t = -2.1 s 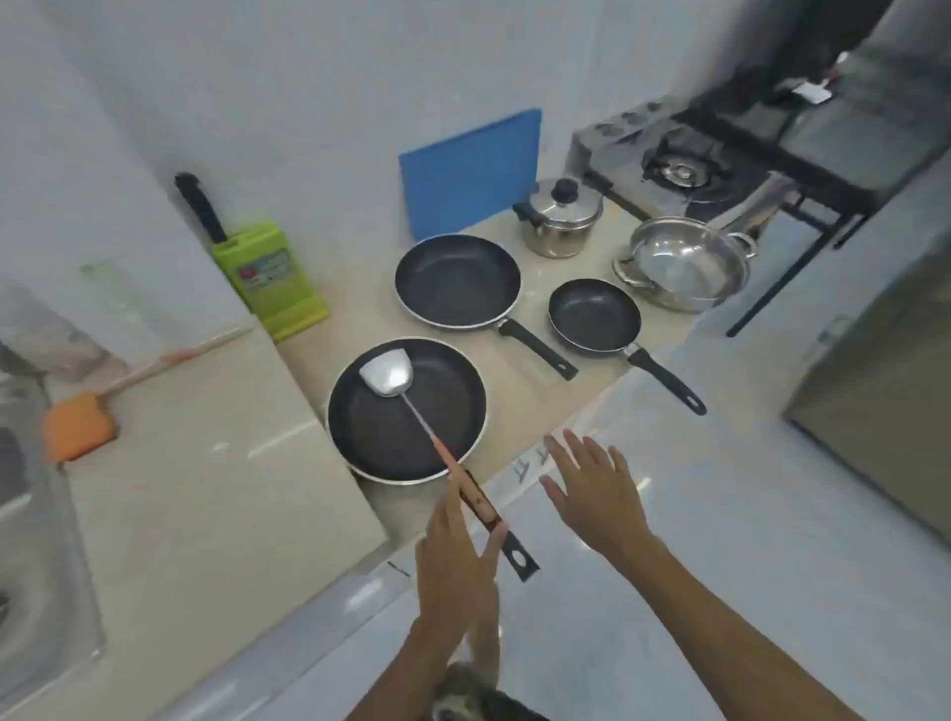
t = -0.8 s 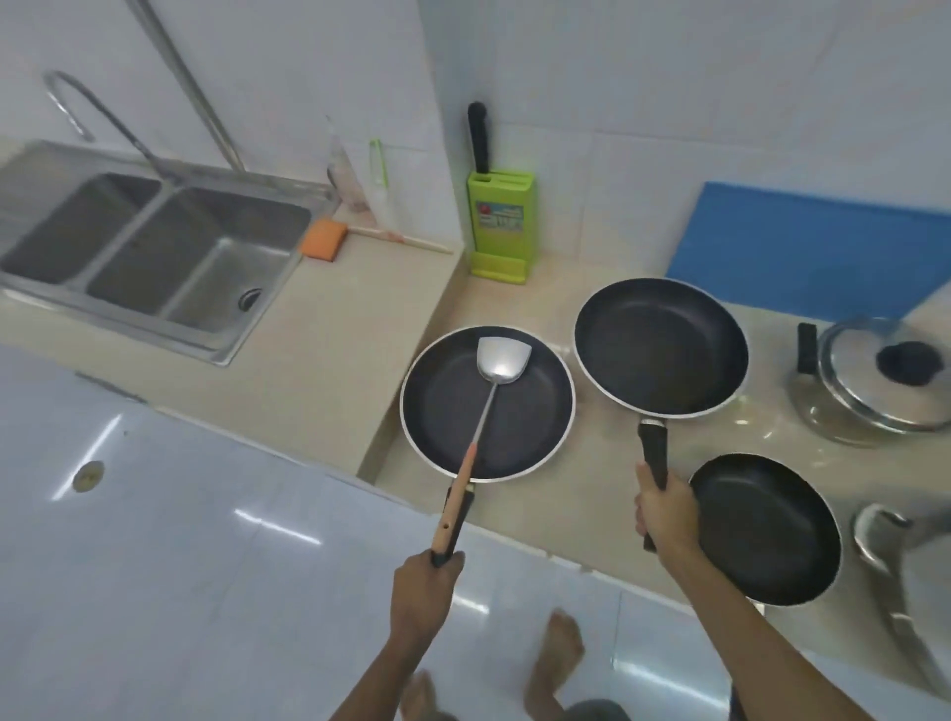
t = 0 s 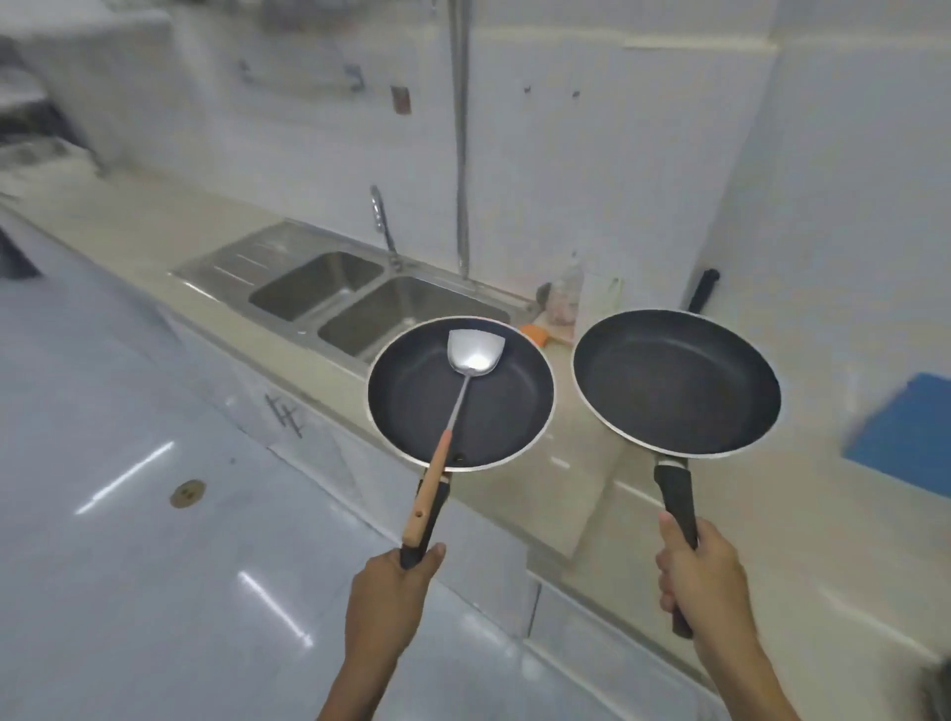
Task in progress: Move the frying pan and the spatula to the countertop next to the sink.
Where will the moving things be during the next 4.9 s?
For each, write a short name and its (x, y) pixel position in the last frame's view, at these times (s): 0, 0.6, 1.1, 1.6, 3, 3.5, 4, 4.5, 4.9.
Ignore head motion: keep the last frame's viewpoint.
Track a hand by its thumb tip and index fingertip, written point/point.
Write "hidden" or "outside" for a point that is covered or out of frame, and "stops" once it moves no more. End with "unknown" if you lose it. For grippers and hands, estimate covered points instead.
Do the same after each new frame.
large black frying pan: (461, 394) (104, 351) outside (9, 220) (153, 194) (160, 192) stops
metal spatula with wooden handle: (450, 425) (96, 374) outside outside (135, 196) (141, 194) stops
large black frying pan: (676, 384) (310, 297) (169, 245) (134, 199) (182, 198) (188, 199) stops
left hand: (441, 542)/(424, 587) (94, 449)/(89, 487) outside outside (94, 208)/(83, 217) (104, 204)/(90, 213) (113, 204)/(98, 211) (110, 207)/(96, 212) (76, 221)/(63, 226)
right hand: (663, 520)/(660, 540) (298, 380)/(300, 394) (158, 298)/(163, 308) (99, 238)/(100, 247) (131, 219)/(125, 224) (139, 220)/(133, 225) (144, 215)/(140, 224) (144, 215)/(140, 223) (106, 233)/(104, 236)

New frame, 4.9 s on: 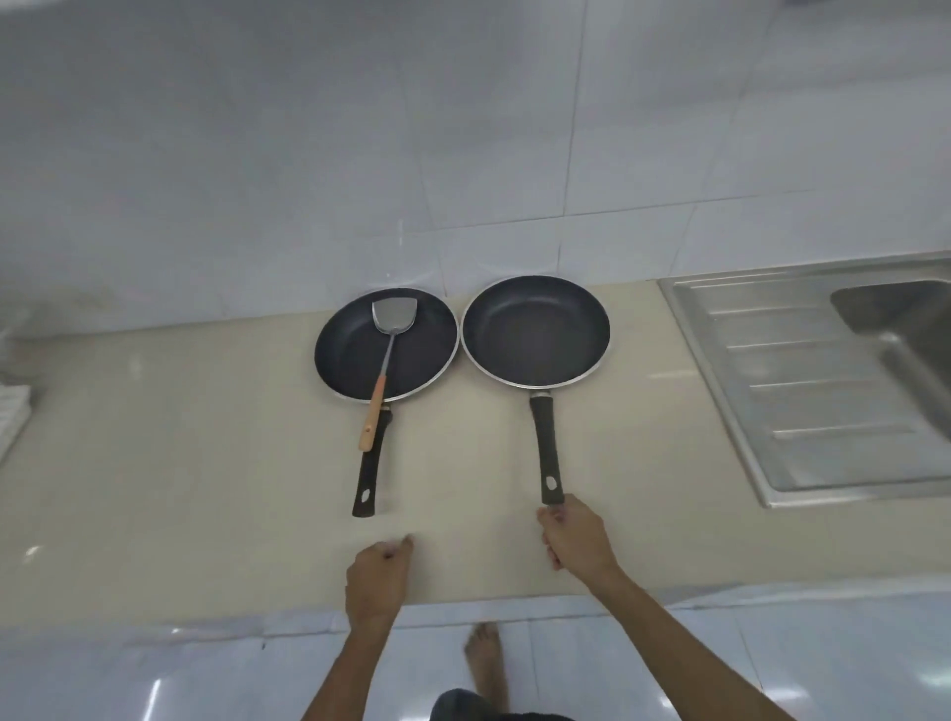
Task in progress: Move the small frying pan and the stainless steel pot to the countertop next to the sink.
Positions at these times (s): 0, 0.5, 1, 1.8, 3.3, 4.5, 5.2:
left hand: (408, 536)/(410, 574) outside/(857, 659) outside outside outside outside outside
right hand: (543, 512)/(546, 523) outside/(914, 690) outside outside outside outside outside

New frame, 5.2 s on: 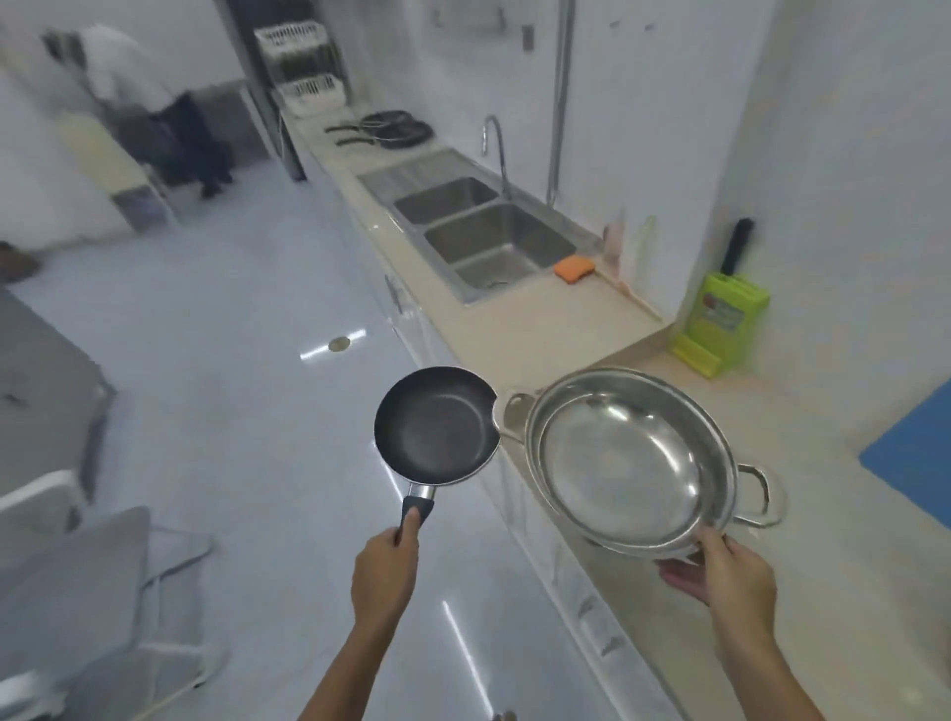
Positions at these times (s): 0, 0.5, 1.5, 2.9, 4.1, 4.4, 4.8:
small black frying pan: (438, 425) (338, 311) (301, 182) (404, 140) (420, 135) stops
shallow stainless steel pot: (630, 461) (489, 307) (393, 179) (436, 155) stops
left hand: (407, 513)/(411, 561) (313, 367)/(321, 403) (281, 206)/(282, 226) (378, 145)/(369, 155) (396, 143)/(388, 152) stops
right hand: (693, 533)/(680, 544) (513, 340)/(506, 343) (392, 186)/(391, 194) (422, 161)/(422, 166) stops

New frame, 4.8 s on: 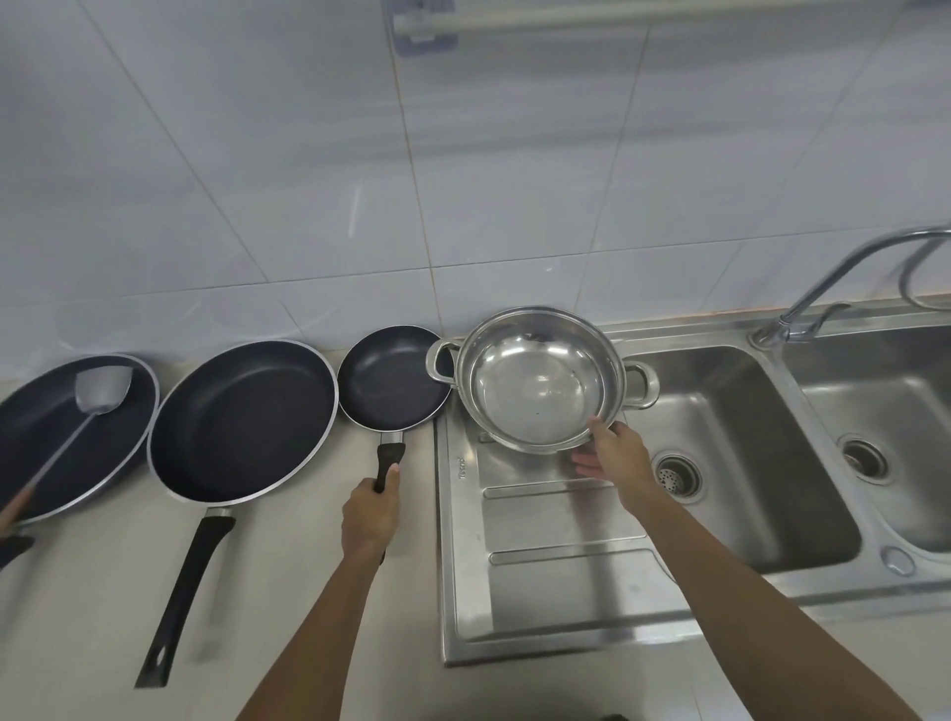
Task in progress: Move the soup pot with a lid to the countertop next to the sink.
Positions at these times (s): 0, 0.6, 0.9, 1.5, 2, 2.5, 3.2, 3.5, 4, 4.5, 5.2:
left hand: (392, 465)/(395, 499) (467, 639)/(440, 640) outside/(633, 679) outside outside outside outside outside outside outside outside
right hand: (590, 419)/(588, 430) (534, 602)/(539, 558) outside/(722, 697) outside outside outside outside outside outside outside outside

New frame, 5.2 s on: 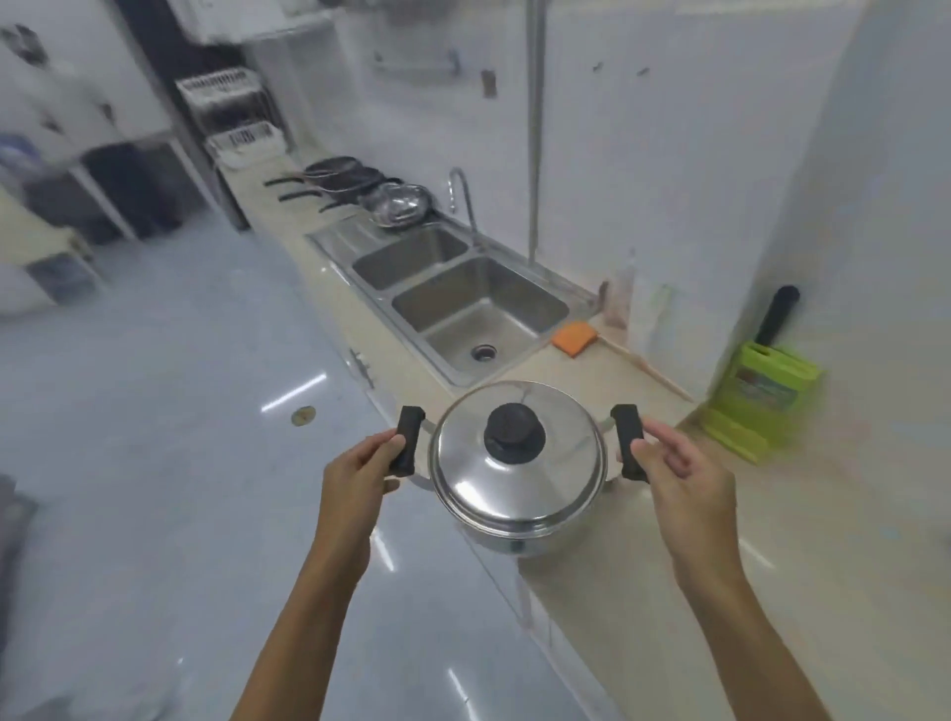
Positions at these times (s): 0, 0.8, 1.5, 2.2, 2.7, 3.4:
steel soup pot with lid: (517, 464) (258, 327) (265, 230) (331, 215) (340, 217) (342, 219)
left hand: (397, 438)/(409, 435) (175, 333)/(180, 327) (216, 212)/(217, 208) (301, 194)/(305, 194) (317, 191)/(321, 195) (316, 191)/(322, 197)
right hand: (637, 444)/(637, 421) (293, 281)/(295, 270) (287, 210)/(287, 202) (341, 207)/(341, 195) (341, 211)/(345, 200) (343, 213)/(350, 209)

